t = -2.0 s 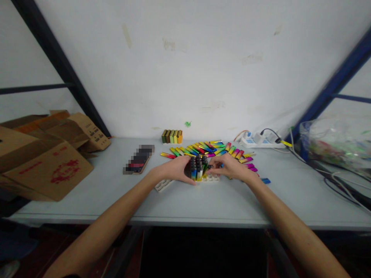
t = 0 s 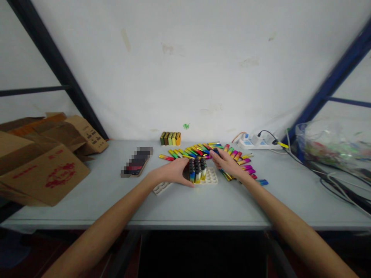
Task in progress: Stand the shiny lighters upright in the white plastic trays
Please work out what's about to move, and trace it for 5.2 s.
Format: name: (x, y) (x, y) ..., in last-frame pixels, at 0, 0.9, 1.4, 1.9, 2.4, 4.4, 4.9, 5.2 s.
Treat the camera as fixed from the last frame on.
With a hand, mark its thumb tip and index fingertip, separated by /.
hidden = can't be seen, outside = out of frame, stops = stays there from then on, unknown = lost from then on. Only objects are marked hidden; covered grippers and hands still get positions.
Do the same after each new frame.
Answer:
shiny blue-gold lighter: (217, 154) (216, 158) (217, 157) (215, 152) (205, 178) stops
right hand: (210, 152)/(214, 160) (213, 149)/(217, 163) (214, 150)/(218, 162) (213, 150)/(214, 151) (206, 178)/(210, 173) (223, 159)/(215, 158) (217, 154)/(216, 153) (217, 152)/(215, 149)

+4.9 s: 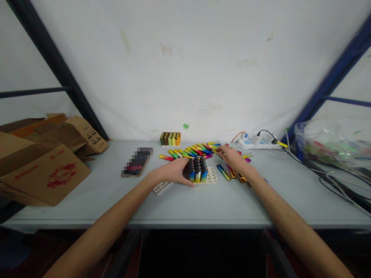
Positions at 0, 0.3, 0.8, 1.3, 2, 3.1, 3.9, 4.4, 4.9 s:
white plastic tray with upright lighters: (202, 177) (201, 176) (202, 176) (202, 177) (202, 176) (199, 178) (197, 174) stops
shiny green-gold lighter: (219, 151) (222, 152) (220, 153) (217, 153) (216, 152) (208, 164) (206, 165) hidden hidden
shiny blue-gold lighter: hidden hidden hidden hidden hidden hidden (208, 149) (215, 147) (216, 148)
left hand: (194, 187)/(190, 168) (194, 187)/(191, 168) (194, 187)/(191, 168) (194, 187)/(191, 168) (194, 187)/(191, 168) (189, 186)/(192, 164) (185, 179)/(188, 162) (186, 180)/(189, 159) (190, 180)/(192, 158)
right hand: (217, 154)/(216, 153) (217, 151)/(214, 149) (211, 151)/(217, 158) (209, 151)/(217, 160) (209, 151)/(211, 156) (206, 169)/(208, 169) (208, 156)/(202, 154) (214, 151)/(211, 145) (211, 151)/(211, 151)

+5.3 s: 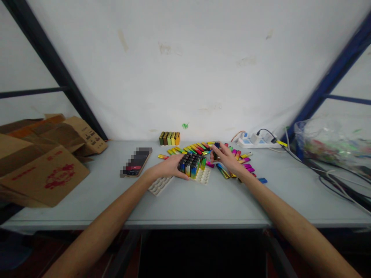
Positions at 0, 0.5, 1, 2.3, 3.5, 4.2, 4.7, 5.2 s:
shiny blue-gold lighter: (216, 151) (218, 154) (216, 152) (203, 163) stops
right hand: (212, 147)/(212, 151) (215, 146)/(219, 158) (216, 143)/(212, 153) (202, 165)/(206, 161) (202, 165)/(209, 167) (203, 166)/(207, 168) (203, 166)/(207, 169) (213, 153)/(217, 157)

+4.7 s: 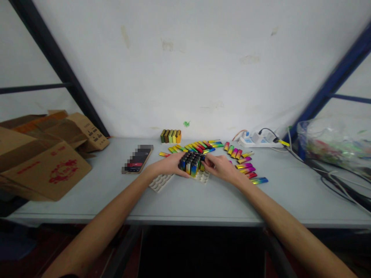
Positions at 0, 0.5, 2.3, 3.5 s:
shiny pink-gold lighter: hidden (222, 150) (220, 150) (206, 163)
right hand: (204, 164)/(208, 167) (214, 152)/(218, 155) (213, 147)/(216, 156) (208, 157)/(208, 155)

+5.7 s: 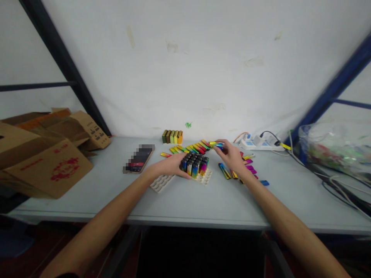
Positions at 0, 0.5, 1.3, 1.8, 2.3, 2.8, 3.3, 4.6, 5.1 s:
shiny blue-gold lighter: (216, 144) (217, 155) (213, 159) (214, 160) (213, 159) (215, 160) (203, 170) stops
right hand: (214, 148)/(215, 145) (216, 147)/(214, 152) (212, 149)/(213, 165) (211, 154)/(214, 166) (211, 149)/(213, 164) (209, 154)/(210, 154) (199, 168)/(205, 164) (203, 172)/(199, 161) (205, 162)/(204, 155)

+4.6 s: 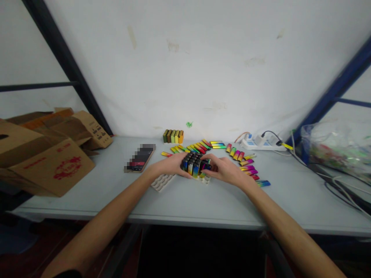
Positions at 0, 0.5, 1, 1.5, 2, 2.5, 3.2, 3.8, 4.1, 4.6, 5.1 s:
shiny gold lighter: hidden hidden hidden hidden (211, 148) (219, 153) (221, 147) (217, 149) (219, 150) (219, 154) (216, 153)
right hand: (204, 172)/(200, 161) (205, 162)/(205, 155) (219, 150)/(217, 141) (217, 149)/(217, 143) (208, 149)/(207, 143) (219, 155)/(214, 154) (214, 149)/(216, 148) (213, 148)/(212, 149) (216, 144)/(216, 152) (217, 146)/(219, 156) (216, 145)/(211, 148)

